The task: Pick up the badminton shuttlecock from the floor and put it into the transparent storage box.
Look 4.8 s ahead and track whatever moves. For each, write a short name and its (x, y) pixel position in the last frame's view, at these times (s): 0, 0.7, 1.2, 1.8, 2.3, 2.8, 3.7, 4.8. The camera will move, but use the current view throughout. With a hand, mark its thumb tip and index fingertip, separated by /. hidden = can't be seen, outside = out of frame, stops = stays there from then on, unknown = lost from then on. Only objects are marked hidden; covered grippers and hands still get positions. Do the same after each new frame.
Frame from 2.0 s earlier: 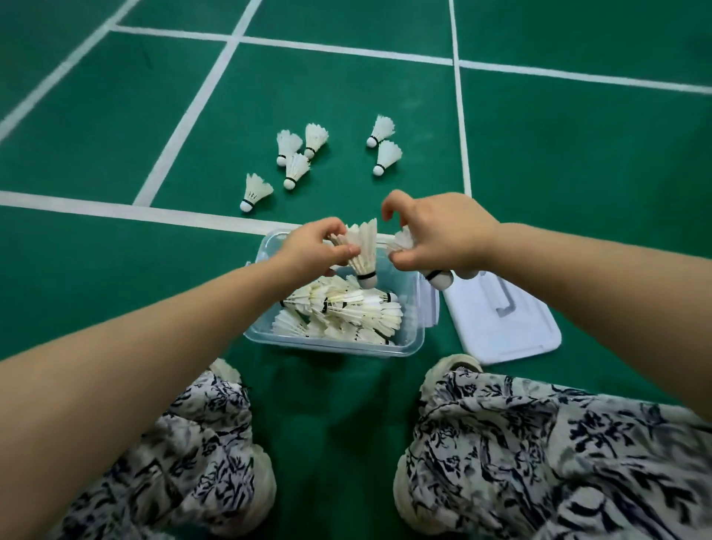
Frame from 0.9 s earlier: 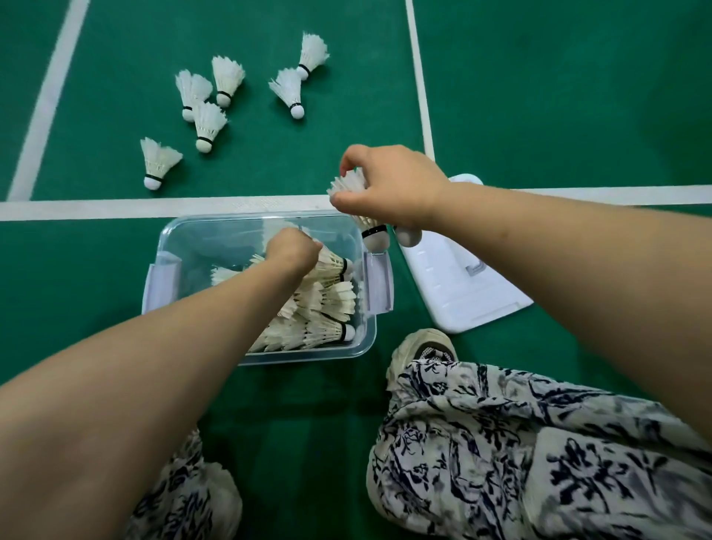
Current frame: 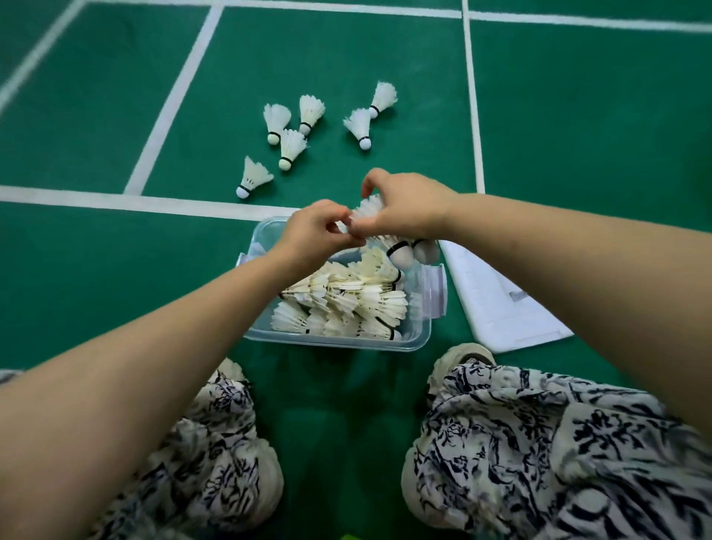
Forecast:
white feather shuttlecock: (384, 232) (347, 258) (357, 265) stops
white feather shuttlecock: (424, 248) (429, 246) (431, 249) (367, 234) (318, 233) (310, 240) (332, 259) (324, 256)
left hand: (363, 242)/(356, 234) (339, 261)/(329, 265) (359, 268)/(342, 265) (336, 216)/(338, 213) (302, 229)/(298, 233) (303, 240)/(304, 247) (328, 250)/(323, 253) (185, 55)/(215, 66)
right hand: (347, 225)/(363, 190) (360, 200)/(376, 177) (372, 202)/(384, 184) (299, 196)/(313, 176) (287, 172)/(299, 152) (312, 183)/(323, 172) (358, 193)/(368, 185) (257, 79)/(283, 53)

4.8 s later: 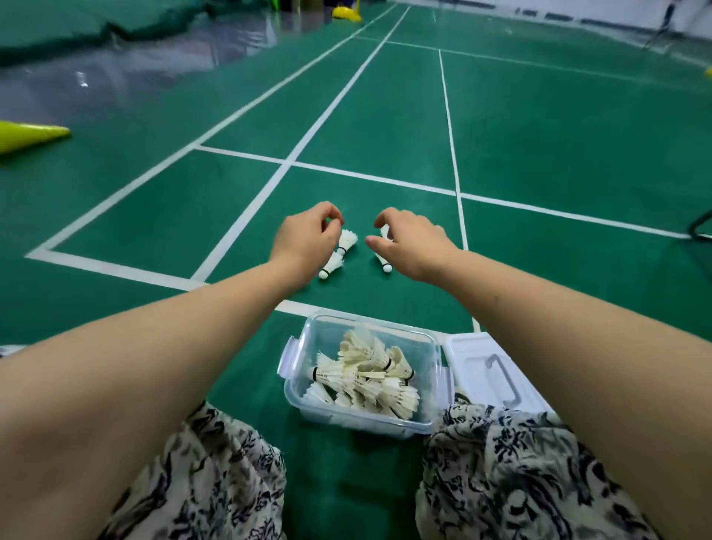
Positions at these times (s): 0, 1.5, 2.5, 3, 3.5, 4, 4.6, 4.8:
white feather shuttlecock: (388, 234) (388, 234) (387, 250) (396, 267) (408, 283) (423, 301) (414, 321) (410, 325)
white feather shuttlecock: (384, 256) (389, 257) (396, 282) (400, 320) (403, 349) (343, 342) (338, 332) (329, 324)
left hand: (333, 219)/(343, 224) (366, 249)/(360, 235) (372, 268)/(366, 250) (378, 267)/(381, 244) (405, 322)/(391, 307) (346, 311)/(340, 305) (332, 302)/(329, 299) (326, 299)/(323, 295)
right hand: (366, 233)/(376, 221) (375, 245)/(389, 220) (380, 254)/(388, 247) (383, 273)/(393, 267) (397, 286)/(408, 284) (417, 302)/(432, 293) (404, 320)/(416, 312) (402, 325)/(412, 318)

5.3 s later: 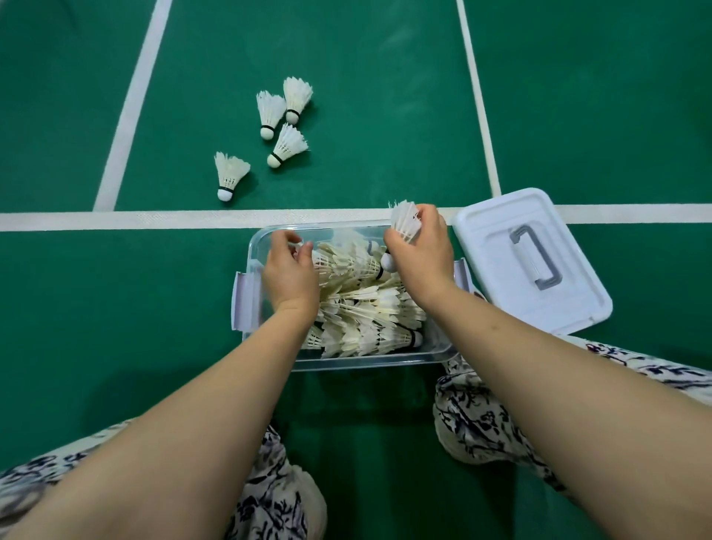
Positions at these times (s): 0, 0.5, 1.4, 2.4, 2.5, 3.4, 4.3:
white feather shuttlecock: (402, 228) (381, 231) (286, 257) (286, 258) (294, 253) (294, 268) (294, 268)
left hand: (303, 238)/(297, 241) (313, 239)/(288, 222) (283, 253)/(277, 261) (276, 245)/(275, 254) (288, 249)/(287, 255) (253, 208)/(248, 191) (197, 175)/(187, 164)
right hand: (390, 231)/(402, 216) (367, 247)/(384, 200) (290, 280)/(284, 172) (350, 267)/(362, 217) (351, 268)/(363, 219) (339, 217)/(342, 130) (275, 162)/(296, 129)

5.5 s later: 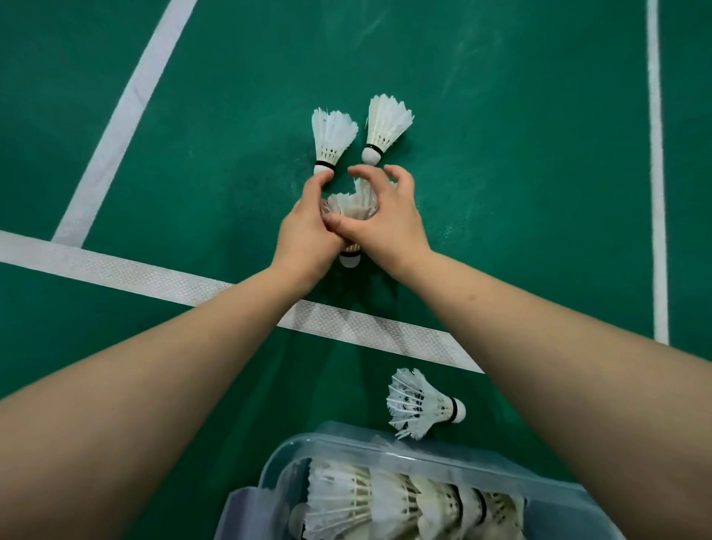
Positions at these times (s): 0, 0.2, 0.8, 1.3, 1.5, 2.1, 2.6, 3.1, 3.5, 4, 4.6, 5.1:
white feather shuttlecock: (349, 239) (361, 230) (553, 457) outside outside outside outside outside outside outside outside hidden
white feather shuttlecock: (357, 202) (371, 194) (654, 344) outside outside outside outside outside outside outside outside outside
left hand: (345, 232)/(333, 172) (365, 228)/(352, 163) (611, 522)/(590, 409) outside outside outside outside outside outside outside (380, 473)/(357, 421) (344, 183)/(310, 125)
right hand: (323, 210)/(346, 171) (342, 205)/(359, 172) (542, 396)/(611, 270) outside outside outside outside outside outside outside (453, 510)/(462, 414) (400, 205)/(416, 152)

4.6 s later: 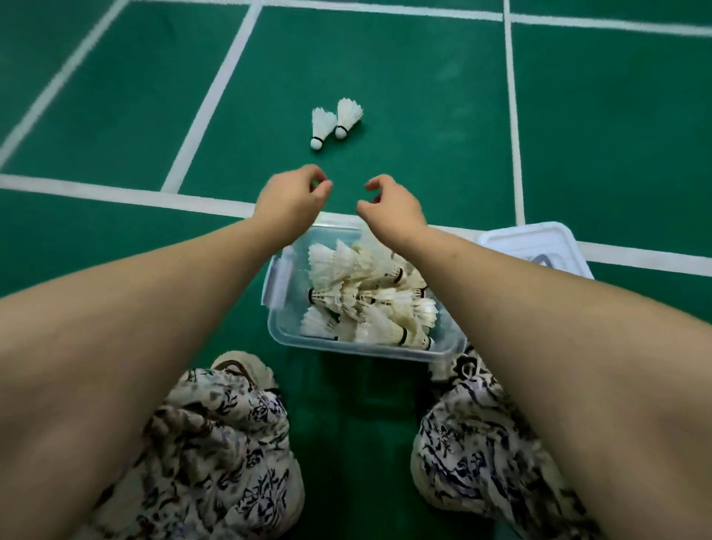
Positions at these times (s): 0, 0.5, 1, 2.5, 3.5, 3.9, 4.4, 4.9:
white feather shuttlecock: (322, 127) (322, 127) (328, 128) (332, 224) (367, 324) (376, 324) (370, 324) (370, 324)
white feather shuttlecock: (347, 117) (347, 117) (340, 116) (383, 206) (413, 295) (418, 303) (408, 302) (344, 275)
left hand: (328, 177)/(323, 181) (325, 143)/(305, 115) (335, 132)/(321, 105) (340, 215)/(322, 226) (364, 302)/(352, 312) (369, 321)/(362, 313) (363, 285)/(354, 282) (340, 274)/(330, 273)
right hand: (359, 201)/(366, 184) (356, 149)/(363, 123) (332, 128)/(344, 99) (372, 173)/(382, 181) (407, 266)/(409, 267) (413, 274)/(415, 277) (400, 278)/(406, 280) (358, 254)/(363, 226)

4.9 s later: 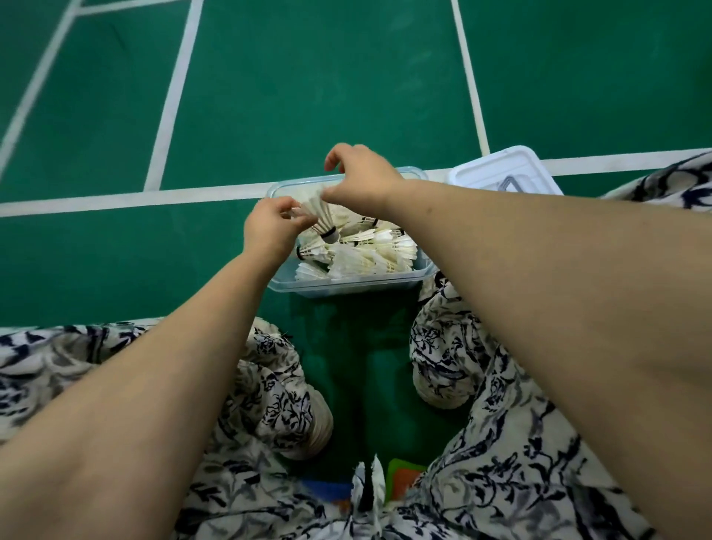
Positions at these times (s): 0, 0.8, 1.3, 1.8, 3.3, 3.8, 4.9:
white feather shuttlecock: (318, 216) (337, 261) (344, 263) (333, 263) (333, 263) (333, 263) hidden
frayed white shuttlecock: (347, 188) (347, 188) (347, 188) (347, 188) (347, 188) (315, 131) (286, 253)
left hand: (315, 216)/(306, 218) (329, 250)/(328, 255) (344, 247)/(320, 264) (330, 177)/(329, 176) (338, 184)/(342, 185) (304, 118)/(310, 120) (271, 231)/(280, 230)
right hand: (325, 189)/(325, 166) (361, 206)/(360, 181) (372, 207)/(371, 185) (342, 169)/(346, 163) (337, 176)/(335, 175) (309, 118)/(321, 136) (291, 212)/(309, 229)

